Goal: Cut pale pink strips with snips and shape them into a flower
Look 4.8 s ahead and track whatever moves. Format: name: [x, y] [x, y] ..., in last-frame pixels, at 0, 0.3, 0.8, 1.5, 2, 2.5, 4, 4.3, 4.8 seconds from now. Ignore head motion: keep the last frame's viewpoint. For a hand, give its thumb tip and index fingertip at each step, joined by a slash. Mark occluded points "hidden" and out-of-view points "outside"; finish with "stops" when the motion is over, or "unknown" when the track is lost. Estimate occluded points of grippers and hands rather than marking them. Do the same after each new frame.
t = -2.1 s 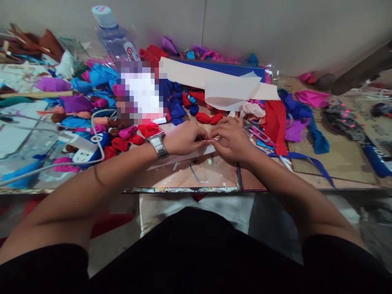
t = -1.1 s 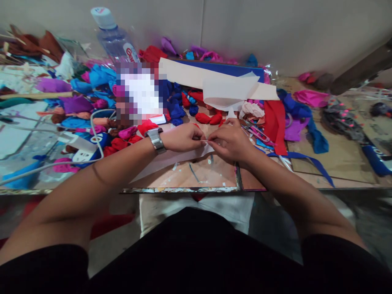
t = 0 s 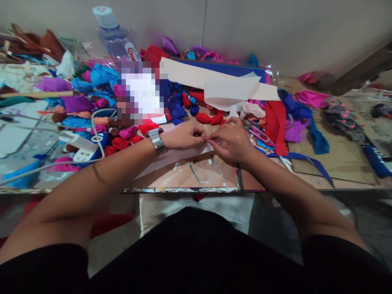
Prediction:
left hand: [207, 140]/[202, 145] [209, 141]/[204, 144] [210, 139]/[204, 143] [210, 142]/[203, 143] [210, 139]/[206, 143] [209, 140]/[206, 143] [203, 143]/[197, 148] [207, 144]/[198, 148] [205, 147]/[208, 153]

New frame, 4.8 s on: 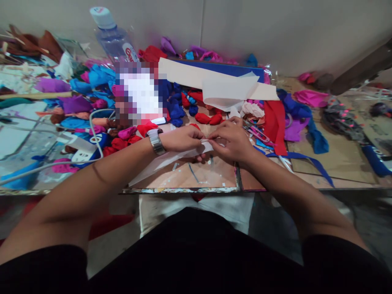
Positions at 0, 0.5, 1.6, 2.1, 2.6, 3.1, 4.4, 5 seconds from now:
left hand: [204, 147]/[207, 153] [208, 140]/[206, 152] [211, 139]/[204, 143] [210, 139]/[205, 143] [209, 143]/[202, 148] [205, 149]/[207, 159] [211, 149]/[206, 156] [212, 148]/[208, 159]

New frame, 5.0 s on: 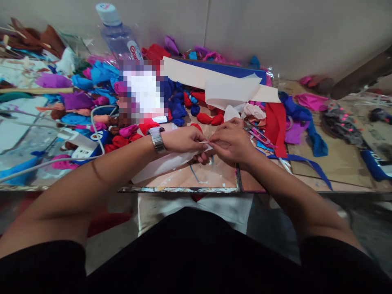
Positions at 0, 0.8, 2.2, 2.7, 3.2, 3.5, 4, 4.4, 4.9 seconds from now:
left hand: [213, 148]/[209, 159] [211, 143]/[207, 152] [210, 142]/[205, 147] [211, 143]/[203, 148] [215, 144]/[206, 151] [213, 144]/[203, 150] [213, 143]/[206, 151] [213, 144]/[206, 152] [201, 151]/[208, 154]

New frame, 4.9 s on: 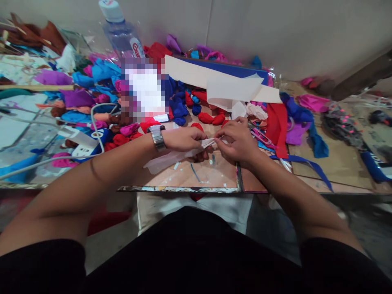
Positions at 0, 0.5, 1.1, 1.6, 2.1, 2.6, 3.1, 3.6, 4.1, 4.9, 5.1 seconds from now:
pale pink strip: [207, 143] [207, 142] [206, 145] [205, 143] [209, 142] [208, 143] [205, 143] [211, 139] [215, 140] stops
left hand: [202, 151]/[209, 154] [201, 154]/[210, 152] [201, 158]/[210, 150] [209, 153]/[212, 149] [215, 145]/[210, 152] [213, 143]/[210, 150] [214, 139]/[211, 148] [214, 138]/[209, 147] stops
right hand: [215, 139]/[216, 139] [218, 136]/[219, 136] [222, 132]/[223, 132] [217, 136]/[219, 136] [211, 141]/[212, 142] [212, 141]/[211, 142] [212, 140]/[211, 140] [214, 138]/[214, 138] stops

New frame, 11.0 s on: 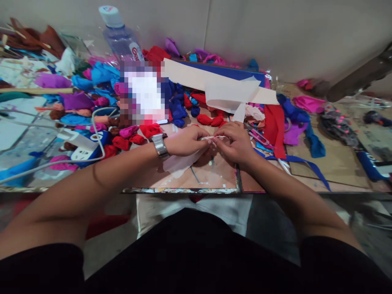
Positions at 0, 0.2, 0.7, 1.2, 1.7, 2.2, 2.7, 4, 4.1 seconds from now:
pale pink strip: [209, 140] [209, 140] [208, 142] [204, 143] [214, 136] stops
left hand: [215, 142]/[208, 150] [214, 143]/[205, 151] [215, 144]/[211, 156] [213, 136]/[211, 147] [216, 137]/[210, 144] [215, 135]/[211, 138] [216, 133]/[211, 134] [215, 136]/[212, 139] [215, 136]/[211, 139]
right hand: [211, 138]/[212, 139] [212, 138]/[213, 140] [211, 140]/[212, 141] [213, 141]/[212, 139] [213, 137]/[215, 136] [214, 136]/[216, 136] [216, 134]/[216, 134] [218, 135]/[220, 137] [218, 135]/[220, 136]

